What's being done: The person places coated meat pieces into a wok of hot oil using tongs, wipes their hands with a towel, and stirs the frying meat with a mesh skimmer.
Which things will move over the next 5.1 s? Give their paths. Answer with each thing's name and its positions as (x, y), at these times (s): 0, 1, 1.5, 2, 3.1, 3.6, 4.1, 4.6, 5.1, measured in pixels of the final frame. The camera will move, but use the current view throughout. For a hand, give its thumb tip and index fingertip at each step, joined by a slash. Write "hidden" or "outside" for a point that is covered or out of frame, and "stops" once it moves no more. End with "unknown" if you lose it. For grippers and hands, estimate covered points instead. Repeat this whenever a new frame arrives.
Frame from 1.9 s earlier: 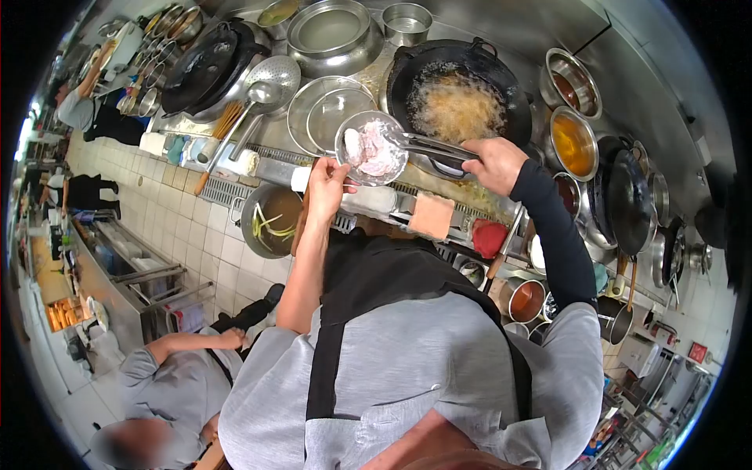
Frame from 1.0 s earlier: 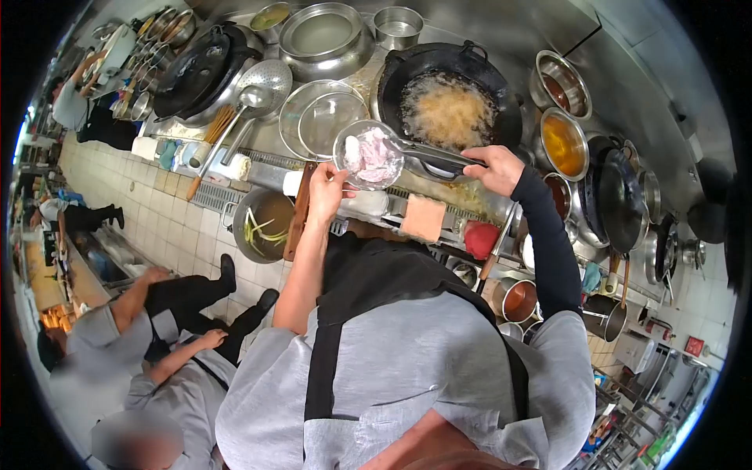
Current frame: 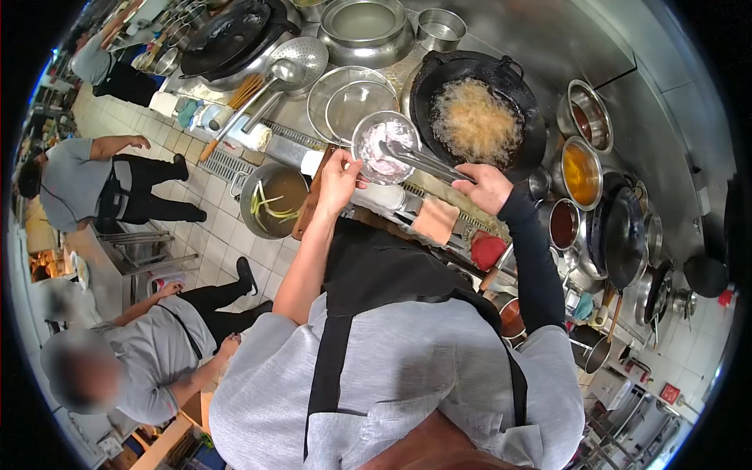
small steel bowl: (385, 148) (394, 138) (381, 143) (373, 153) (397, 153) (401, 153) (410, 148) (386, 151) (379, 148)
metal tongs: (428, 164) (442, 153) (483, 130) (516, 103) (467, 171) (524, 170) (456, 172) (465, 159) (474, 125)
coated meat piece: (378, 143) (397, 119) (452, 98) hidden hidden hidden hidden hidden hidden
coated meat piece: hidden hidden hidden hidden (421, 139) (509, 149) hidden hidden hidden
coated meat piece: hidden hidden hidden hidden hidden hidden (420, 148) (432, 127) (450, 96)
left hand: (360, 161)/(355, 164) (371, 151)/(364, 154) (358, 157)/(353, 159) (348, 167)/(344, 170) (372, 163)/(366, 164) (375, 164)/(369, 164) (380, 156)/(374, 160) (363, 163)/(358, 165) (355, 162)/(349, 165)
right hand: (459, 183)/(459, 171) (480, 182)/(474, 174) (510, 158)/(513, 149) (533, 129)/(539, 123) (502, 201)/(502, 185) (535, 196)/(542, 194) (491, 202)/(495, 186) (497, 184)/(499, 175) (493, 154)/(499, 147)

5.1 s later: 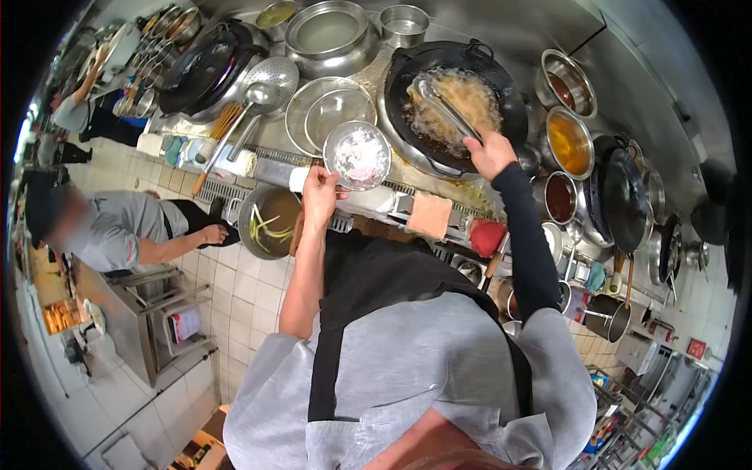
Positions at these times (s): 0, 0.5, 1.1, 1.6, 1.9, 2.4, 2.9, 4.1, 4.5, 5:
small steel bowl: (357, 155) (379, 153) (364, 164) (346, 180) (392, 178) (452, 228) (438, 318) (382, 456) (382, 456) hidden
metal tongs: (450, 114) (411, 174) (440, 130) (526, 228) (474, 212) (481, 220) stops
coated meat piece: hidden (382, 173) (419, 111) hidden hidden hidden hidden hidden hidden hidden
left hand: (336, 172)/(331, 176) (358, 166)/(352, 170) (345, 179)/(339, 182) (332, 198)/(328, 201) (381, 194)/(377, 197) (439, 227)/(434, 224) (440, 323)/(439, 318) (406, 375)/(403, 370) (415, 313)/(413, 310) (399, 264)/(397, 264)
right hand: (469, 140)/(475, 132) (450, 188)/(447, 173) (456, 150)/(464, 146) (536, 249)/(545, 242) (481, 232)/(491, 227) (474, 320)/(483, 318) (369, 365)/(374, 367) (349, 401)/(354, 401) (387, 364)/(393, 363) (419, 312)/(429, 305)

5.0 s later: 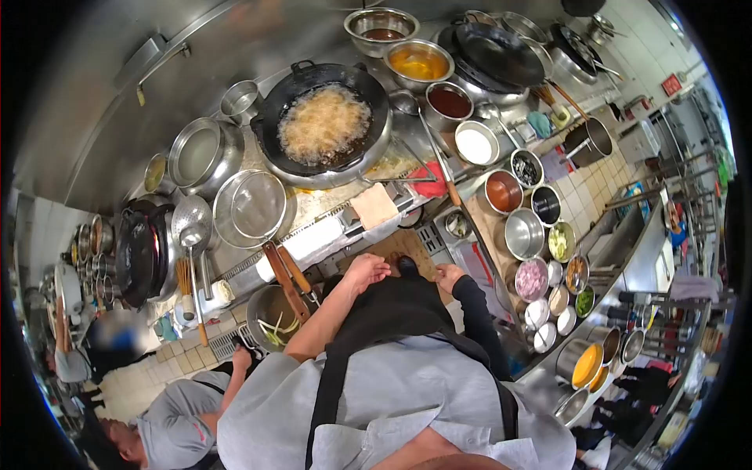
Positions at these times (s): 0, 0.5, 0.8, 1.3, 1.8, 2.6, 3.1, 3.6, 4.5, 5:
white towel: hidden hidden (385, 236) (393, 239) (394, 239) (392, 236) (393, 242) (393, 243) (417, 240) (394, 247)
left hand: (382, 258)/(381, 260) (395, 244)/(395, 246) (394, 247)/(392, 251) (395, 248)/(391, 245) (406, 252)/(396, 245) (405, 243)/(400, 242) (394, 253)/(390, 249) (395, 255)/(386, 257) (392, 263)/(379, 259) (392, 269)/(377, 274)
right hand: (434, 278)/(438, 267) (405, 228)/(407, 219) (389, 254)/(392, 248) (404, 240)/(407, 241) (408, 245)/(410, 245) (399, 246)/(401, 251) (415, 264)/(414, 263) (421, 278)/(419, 277) (450, 279)/(447, 280) (444, 283)/(442, 282)

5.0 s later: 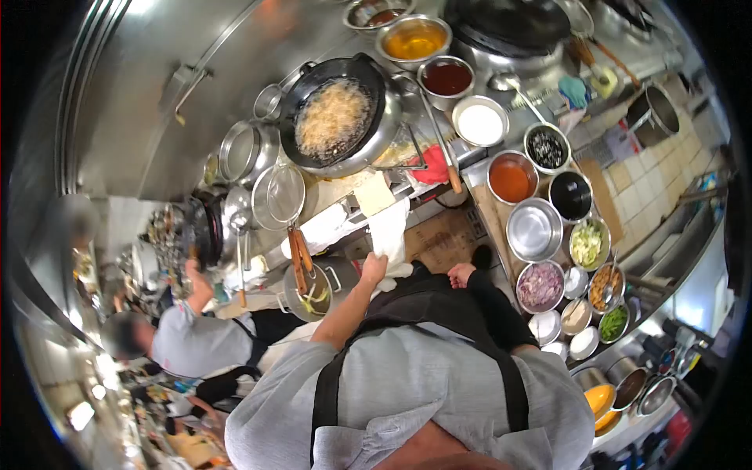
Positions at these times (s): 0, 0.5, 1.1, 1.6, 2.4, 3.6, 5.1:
white towel: (389, 235) (380, 245) (360, 228) hidden hidden hidden hidden
mesh skimmer with wooden handle: (284, 193) (284, 193) (282, 193) (279, 146) (338, 115) (254, 119) (334, 109)
left hand: (386, 256)/(376, 259) (352, 295)/(352, 294) (292, 275)/(295, 275) (360, 311)/(355, 309) (356, 291)/(361, 293) (370, 305)/(375, 305) (388, 312)/(387, 312)
right hand: (449, 274)/(447, 273) (395, 261)/(394, 263) (300, 252)/(305, 257) (355, 174)/(354, 173) (405, 110)/(413, 113) (296, 146)/(301, 146) (377, 129)/(375, 124)

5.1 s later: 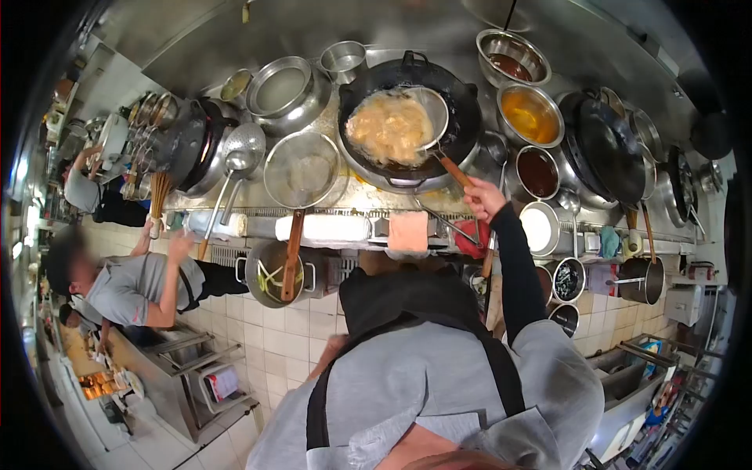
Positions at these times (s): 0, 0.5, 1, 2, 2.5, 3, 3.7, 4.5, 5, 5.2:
mesh skimmer with wooden handle: (415, 119) (421, 120) (426, 100) (416, 109) (416, 88) (425, 78) (450, 111) (440, 116) (454, 103) (450, 98)
left hand: (351, 335)/(348, 333) (341, 320)/(343, 321) (344, 324)/(346, 327) (348, 327)/(349, 328) (343, 314)/(346, 316) (347, 327)/(347, 326) (344, 323)/(349, 323) (347, 331)/(348, 331) (345, 322)/(348, 324) (346, 322)/(348, 324)
right hand: (470, 191)/(465, 179) (472, 201)/(471, 185) (455, 189)/(464, 166) (515, 216)/(513, 183) (485, 199)/(488, 168) (474, 189)/(481, 161) (483, 195)/(489, 177) (480, 209)/(482, 193) (482, 195)/(487, 178) (482, 191)/(486, 174)

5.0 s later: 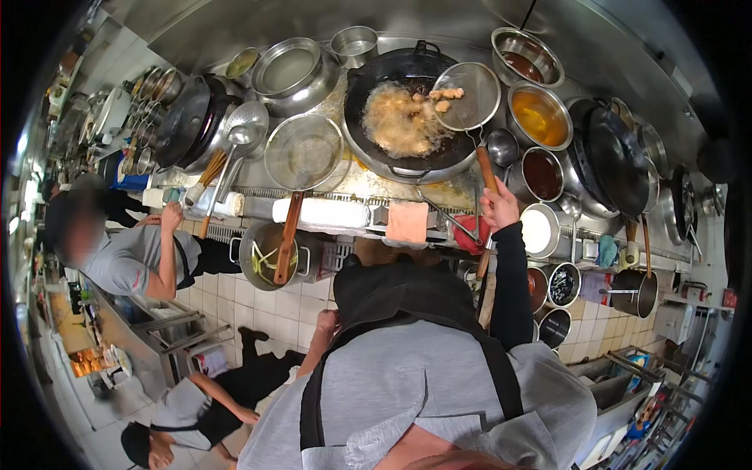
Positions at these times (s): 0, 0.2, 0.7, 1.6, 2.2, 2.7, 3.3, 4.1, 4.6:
mesh skimmer with wooden handle: (465, 96) (462, 91) (489, 83) (430, 75) (451, 73) (470, 99) (468, 76) (345, 40) (357, 31)
left hand: (337, 309)/(340, 311) (338, 309)/(340, 312) (339, 311)/(343, 315) (339, 319)/(345, 319) (340, 309)/(340, 310) (338, 311)/(340, 312) (338, 311)/(340, 311) (336, 321)/(339, 321) (343, 330)/(344, 331)
right hand: (486, 191)/(493, 175) (486, 187)/(492, 170) (493, 189)/(506, 170) (466, 171)/(471, 153) (474, 173)/(479, 156) (482, 195)/(489, 180) (504, 170)/(512, 149) (408, 124)/(409, 101) (421, 122)/(422, 96)

